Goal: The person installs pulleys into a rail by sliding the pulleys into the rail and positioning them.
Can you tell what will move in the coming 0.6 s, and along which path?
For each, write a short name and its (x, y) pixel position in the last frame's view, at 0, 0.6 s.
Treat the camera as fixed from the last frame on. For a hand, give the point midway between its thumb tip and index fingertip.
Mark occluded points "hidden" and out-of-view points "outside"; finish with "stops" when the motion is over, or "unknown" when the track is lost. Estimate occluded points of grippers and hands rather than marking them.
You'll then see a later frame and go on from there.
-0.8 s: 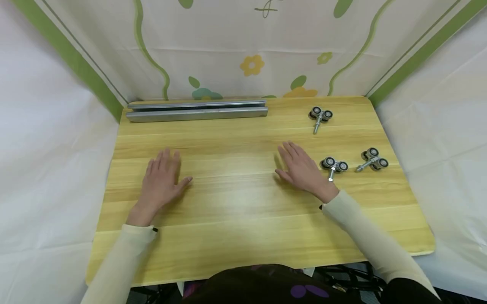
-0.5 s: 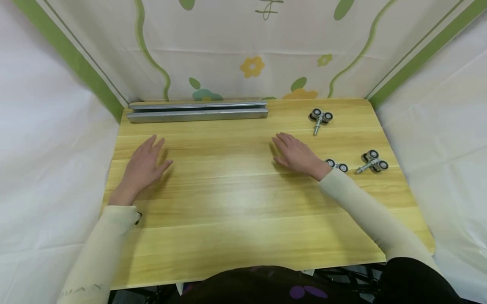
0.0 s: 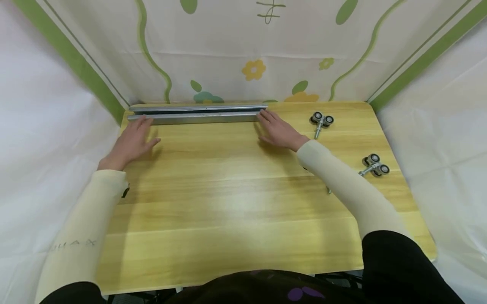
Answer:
left hand: (153, 127) (155, 115)
right hand: (259, 125) (249, 110)

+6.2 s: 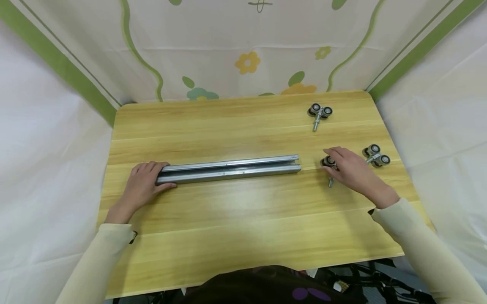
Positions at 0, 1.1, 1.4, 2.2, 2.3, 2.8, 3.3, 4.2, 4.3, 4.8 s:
right hand: (326, 161) (332, 182) (330, 182) (329, 182) (330, 181) (335, 178) (340, 169) (340, 151) stops

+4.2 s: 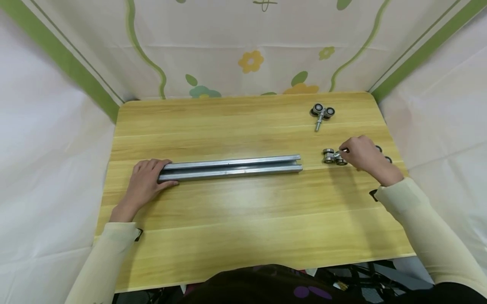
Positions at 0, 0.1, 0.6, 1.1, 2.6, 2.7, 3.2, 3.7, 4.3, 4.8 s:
four-wheel pulley with bolt: (334, 157) (334, 157) (334, 157) (333, 156) (321, 163) (319, 163) (312, 163) (308, 164) stops
right hand: (342, 152) (342, 152) (342, 152) (340, 153) (326, 160) (325, 160) (317, 161) (313, 162) stops

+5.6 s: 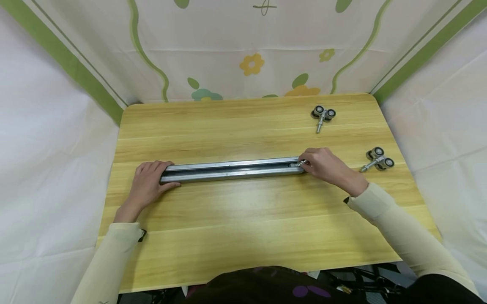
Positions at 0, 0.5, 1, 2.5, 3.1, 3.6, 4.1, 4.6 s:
four-wheel pulley with bolt: (299, 165) (294, 165) (289, 165) (272, 165) (265, 167) (255, 167) (244, 168) (237, 168)
right hand: (301, 164) (296, 164) (289, 164) (272, 166) (266, 167) (257, 168) (246, 169) (238, 169)

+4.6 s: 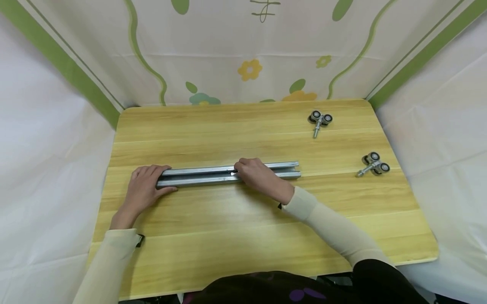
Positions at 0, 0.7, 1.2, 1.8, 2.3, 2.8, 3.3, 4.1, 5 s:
four-wheel pulley with bolt: (234, 172) (226, 173) (221, 174) (225, 173) stops
right hand: (236, 173) (228, 173) (224, 174) (221, 172) (248, 164) (265, 169) (265, 172) stops

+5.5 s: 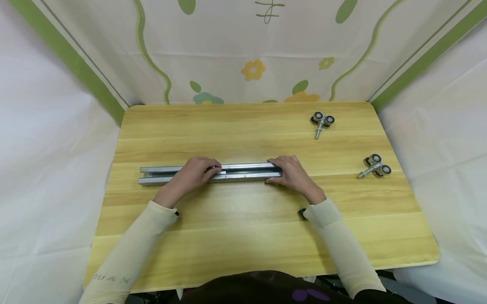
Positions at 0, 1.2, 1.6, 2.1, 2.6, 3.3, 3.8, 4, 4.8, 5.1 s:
four-wheel pulley with bolt: (220, 171) (185, 172) (176, 173) (165, 173) (157, 174) (155, 174) stops
left hand: (220, 170) (185, 171) (175, 171) (164, 170) (156, 171) (153, 171) (155, 170) (155, 166) (155, 177) (155, 176)

